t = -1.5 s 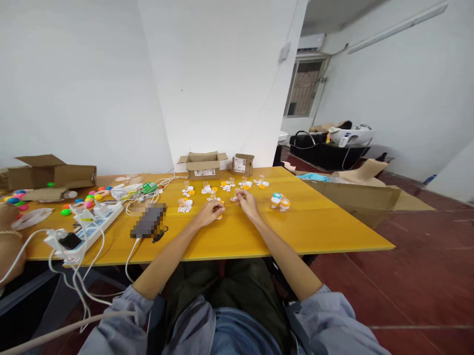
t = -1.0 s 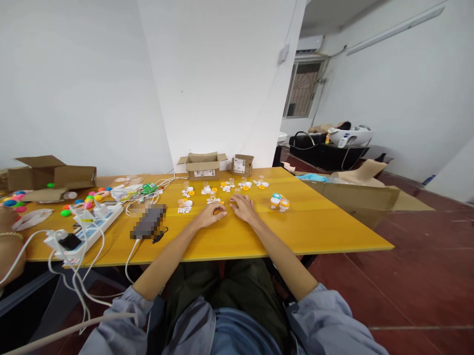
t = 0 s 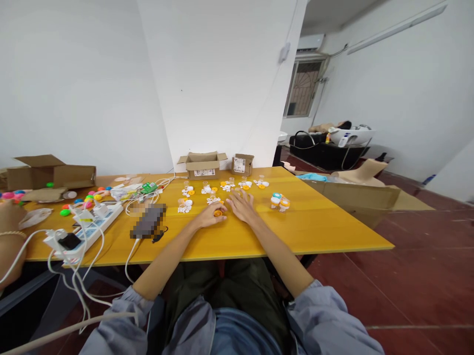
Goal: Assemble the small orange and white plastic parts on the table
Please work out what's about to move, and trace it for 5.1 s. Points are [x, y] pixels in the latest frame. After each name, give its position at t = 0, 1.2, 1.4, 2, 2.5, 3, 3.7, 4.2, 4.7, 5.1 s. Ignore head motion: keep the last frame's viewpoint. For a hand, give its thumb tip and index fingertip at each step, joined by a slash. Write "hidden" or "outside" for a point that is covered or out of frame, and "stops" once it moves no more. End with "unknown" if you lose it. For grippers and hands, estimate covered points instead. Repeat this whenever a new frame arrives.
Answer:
orange plastic cap: [218, 213] [218, 205] [220, 205] [221, 203] [220, 204] [221, 213] stops
left hand: [225, 218]/[227, 214] [224, 209]/[223, 203] [225, 211]/[224, 203] [224, 208]/[223, 201] [221, 201]/[223, 203] [221, 208]/[221, 216] [223, 210]/[224, 206] [223, 208]/[223, 202] stops
right hand: [226, 200]/[225, 201] [218, 206]/[219, 206] [219, 206]/[220, 204] [220, 207]/[221, 204] [225, 204]/[224, 201] [226, 203]/[224, 199] [222, 206]/[223, 203] stops

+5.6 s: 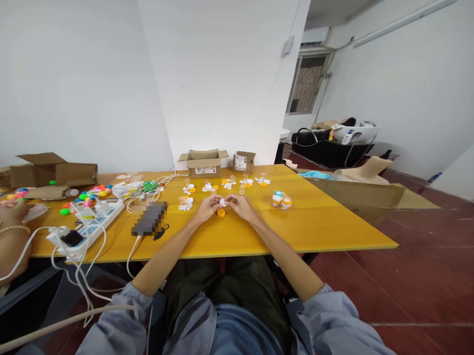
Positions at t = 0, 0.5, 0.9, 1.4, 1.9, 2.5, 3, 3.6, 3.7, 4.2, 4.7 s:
right hand: [223, 204]/[222, 204] [224, 203]/[225, 204] [225, 202]/[225, 203] [235, 200]/[235, 201] [226, 200]/[223, 202] stops

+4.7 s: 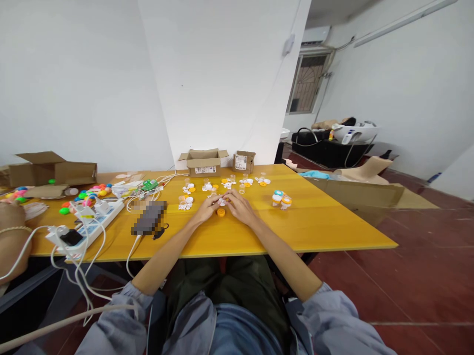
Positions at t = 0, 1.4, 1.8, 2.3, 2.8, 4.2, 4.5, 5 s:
left hand: [224, 202]/[228, 198] [222, 201]/[226, 199] [223, 202]/[226, 200] [220, 201]/[222, 198] [219, 202]/[220, 198] [222, 207]/[224, 200] [225, 208]/[225, 201] [228, 215]/[227, 207]
right hand: [225, 202]/[220, 202] [226, 201]/[223, 204] [227, 199]/[225, 204] [233, 213]/[233, 213] [242, 204]/[239, 206] [236, 199]/[235, 199] [222, 203]/[222, 203] [222, 207]/[225, 206]

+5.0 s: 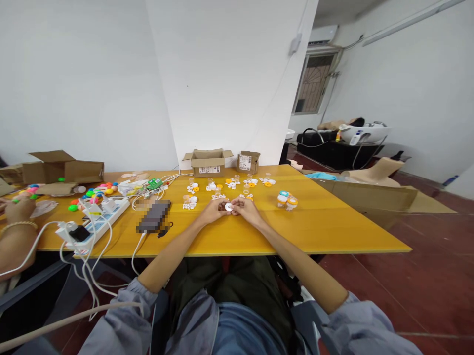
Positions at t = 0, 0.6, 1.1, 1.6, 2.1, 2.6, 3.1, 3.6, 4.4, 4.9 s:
round white plastic part: [229, 206] [230, 206] [241, 204] hidden hidden hidden hidden [243, 207] stops
left hand: [232, 215]/[231, 207] [234, 212]/[230, 210] [232, 211]/[230, 211] [232, 210]/[232, 210] [231, 208]/[231, 210] [234, 208]/[229, 210] [232, 210]/[229, 211] [231, 211]/[229, 214] [231, 210]/[233, 214] [236, 203]/[239, 203]
right hand: [226, 207]/[229, 206] [228, 205]/[229, 204] [241, 203]/[238, 203] [228, 206]/[226, 208] [225, 211]/[227, 208] [226, 208]/[228, 208] [227, 207]/[228, 209] [241, 194]/[238, 196] [240, 192]/[236, 197] [250, 187]/[244, 187]

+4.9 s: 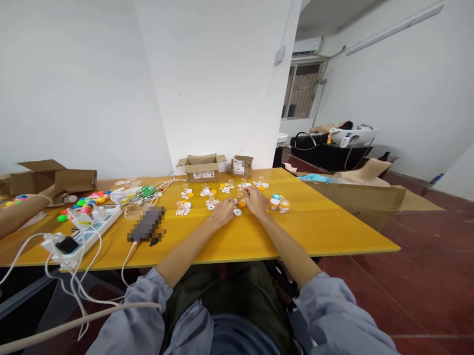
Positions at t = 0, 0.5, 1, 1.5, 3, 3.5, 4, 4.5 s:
left hand: [231, 208]/[234, 208] [234, 211]/[235, 207] [240, 211]/[237, 205] [223, 204]/[227, 195] [211, 203]/[216, 202] stops
right hand: [245, 191]/[239, 192] [237, 191]/[231, 185] [236, 196]/[231, 195] [225, 208]/[228, 194] [247, 195]/[248, 194] [249, 195]/[250, 194] [248, 194]/[249, 194] [248, 186]/[244, 184]

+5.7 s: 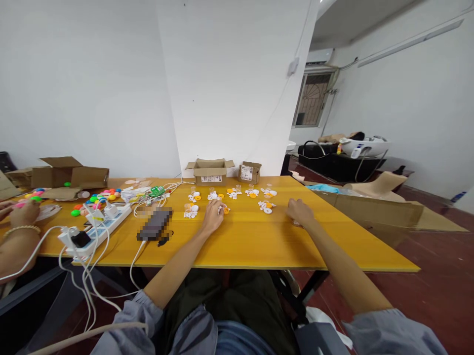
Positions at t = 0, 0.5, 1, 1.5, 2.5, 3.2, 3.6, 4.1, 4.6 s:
orange and white plastic capsule: hidden hidden [285, 196] [231, 203] [230, 213] stops
left hand: [222, 209]/[226, 210] [222, 210]/[227, 211] [223, 210]/[227, 212] [233, 216]/[230, 212] [232, 205]/[227, 211] [233, 208]/[232, 207] [235, 209]/[228, 211] [232, 207]/[224, 212] [224, 199]/[220, 203]
right hand: [289, 209]/[285, 207] [289, 206]/[284, 204] [280, 196]/[278, 194] [225, 206]/[225, 204] [224, 220]/[228, 213] [226, 219]/[228, 213] [224, 220]/[227, 215] stops

